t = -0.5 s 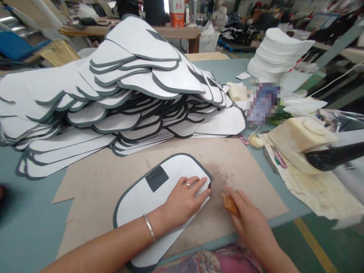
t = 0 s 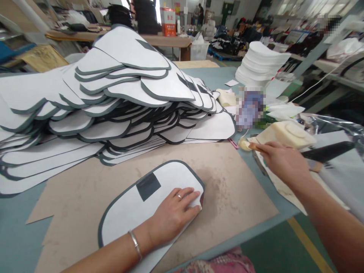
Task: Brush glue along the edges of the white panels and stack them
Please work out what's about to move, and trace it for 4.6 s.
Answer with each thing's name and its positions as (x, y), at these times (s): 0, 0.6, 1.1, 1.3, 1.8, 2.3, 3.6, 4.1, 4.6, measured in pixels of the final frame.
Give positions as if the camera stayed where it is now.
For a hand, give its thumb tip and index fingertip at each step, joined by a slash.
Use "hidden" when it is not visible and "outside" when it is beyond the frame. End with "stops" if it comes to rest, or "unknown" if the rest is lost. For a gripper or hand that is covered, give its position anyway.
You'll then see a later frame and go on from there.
white panel with brown leather back: (149, 212) (155, 217) (154, 220) (149, 224) (148, 225) (149, 225) (151, 209) (152, 215) (152, 215)
flat wooden edge tool: (287, 158) (251, 190) (241, 228) (239, 238) (238, 215) (220, 188) (230, 226) (221, 213) (225, 219)
left hand: (194, 213)/(200, 209) (196, 202)/(202, 187) (197, 216)/(204, 199) (191, 226)/(202, 209) (190, 227)/(198, 209) (186, 213)/(191, 199) (176, 236)/(192, 227) (173, 250)/(188, 249) (173, 221)/(182, 213)
right hand: (260, 152)/(255, 149) (237, 183)/(228, 174) (227, 226)/(212, 207) (225, 235)/(208, 214) (226, 220)/(206, 207) (209, 192)/(194, 185) (220, 231)/(202, 215) (209, 217)/(193, 206) (216, 224)/(198, 212)

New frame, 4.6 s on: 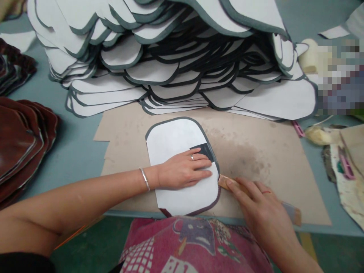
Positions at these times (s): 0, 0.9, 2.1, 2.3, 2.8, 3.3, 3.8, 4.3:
white panel with brown leather back: (182, 167) (182, 166) (185, 168) (179, 171) (178, 174) (174, 178) (173, 179) (173, 175)
flat wooden edge tool: (258, 199) (232, 138) (262, 172) (260, 205) (257, 204) (261, 208) (262, 178) (257, 214)
left hand: (201, 179)/(211, 176) (195, 161)/(206, 159) (218, 168)/(224, 160) (214, 172)/(222, 171) (214, 178)/(224, 171) (211, 186)/(220, 180) (210, 184)/(219, 175) (205, 194)/(216, 191)
right hand: (243, 198)/(227, 181) (217, 140)/(204, 134) (243, 169)/(235, 157) (242, 192)/(233, 174) (240, 197)/(232, 178) (242, 200)/(230, 180) (247, 178)/(229, 165) (243, 212)/(229, 189)

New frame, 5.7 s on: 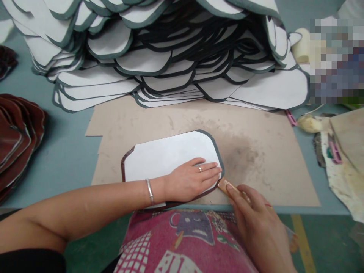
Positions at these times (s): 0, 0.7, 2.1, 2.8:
flat wooden edge tool: (256, 215) (261, 191) (254, 169) (246, 130)
left hand: (209, 187)/(218, 180) (211, 183)/(216, 177) (205, 161)/(213, 157) (204, 162)/(211, 158)
right hand: (238, 205)/(229, 186) (242, 188)/(226, 172) (235, 167)/(224, 154) (230, 142)/(216, 140)

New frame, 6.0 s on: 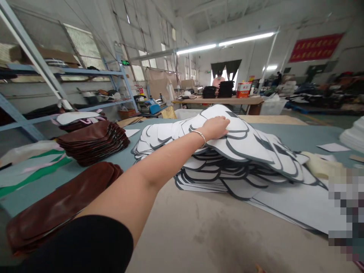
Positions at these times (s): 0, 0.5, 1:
white panel with brown leather back: (223, 120) (217, 95) (210, 160)
left hand: (226, 130)/(226, 127) (200, 98)/(204, 101) (221, 175)/(217, 179)

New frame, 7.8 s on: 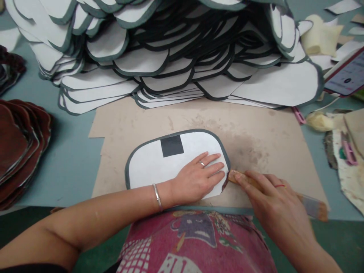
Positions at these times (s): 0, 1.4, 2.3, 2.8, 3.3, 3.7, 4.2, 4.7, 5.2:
white panel with brown leather back: (176, 167) (184, 163) (183, 159) (183, 160) (182, 162) (182, 161) (188, 164) stops
flat wooden edge tool: (277, 193) (274, 197) (271, 203) (268, 171) (255, 155) (233, 127) (260, 188) (247, 151) (251, 182)
left hand: (217, 182)/(224, 176) (220, 178)/(231, 170) (212, 189)/(225, 184) (212, 186)/(223, 179) (203, 162)/(212, 157) (203, 161)/(211, 158) (206, 164)/(214, 163) (207, 157)/(213, 152) (211, 161)/(214, 139)
right hand: (252, 193)/(235, 176) (249, 185)/(241, 169) (248, 199)/(235, 181) (245, 175)/(230, 165) (231, 160)/(221, 152) (211, 134)/(204, 130) (237, 180)/(225, 166) (227, 150)/(218, 141) (231, 173)/(223, 159)

